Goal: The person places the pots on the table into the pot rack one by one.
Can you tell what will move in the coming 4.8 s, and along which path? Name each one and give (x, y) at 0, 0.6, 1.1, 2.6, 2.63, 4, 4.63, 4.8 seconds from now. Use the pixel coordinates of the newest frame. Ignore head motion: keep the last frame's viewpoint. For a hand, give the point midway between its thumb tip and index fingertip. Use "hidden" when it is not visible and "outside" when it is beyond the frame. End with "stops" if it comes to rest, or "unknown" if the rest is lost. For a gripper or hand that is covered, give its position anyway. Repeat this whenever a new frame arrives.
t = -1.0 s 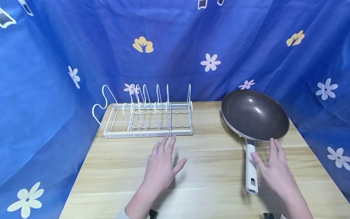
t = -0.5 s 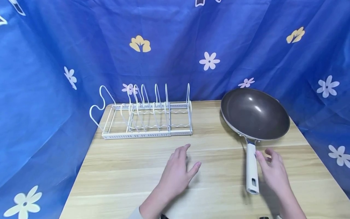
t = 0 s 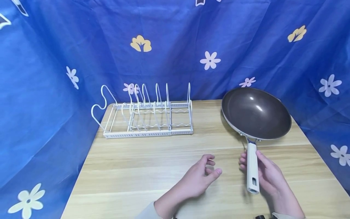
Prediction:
white wok with dark interior: (256, 115) (257, 116) (257, 115) (259, 107) (260, 106) (247, 92) (237, 89) (233, 86)
left hand: (209, 164) (234, 176) (242, 182) (233, 180) (233, 180) (225, 192) (216, 191) (214, 191)
right hand: (243, 152) (242, 153) (240, 156) (228, 150) (227, 150) (215, 154) (206, 155) (203, 155)

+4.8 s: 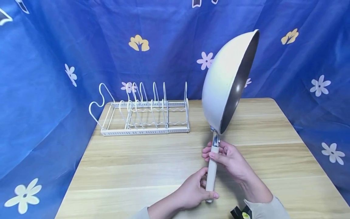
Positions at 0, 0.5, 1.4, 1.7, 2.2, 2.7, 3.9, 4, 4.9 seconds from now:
white wok with dark interior: (228, 85) (213, 75) (192, 66) (184, 68) (182, 77) (177, 86) (175, 94) stops
left hand: (209, 187) (202, 182) (189, 179) (189, 179) (190, 179) (193, 179) (193, 178) (193, 176) (185, 162)
right hand: (199, 152) (188, 145) (170, 141) (168, 141) (170, 143) (172, 145) stops

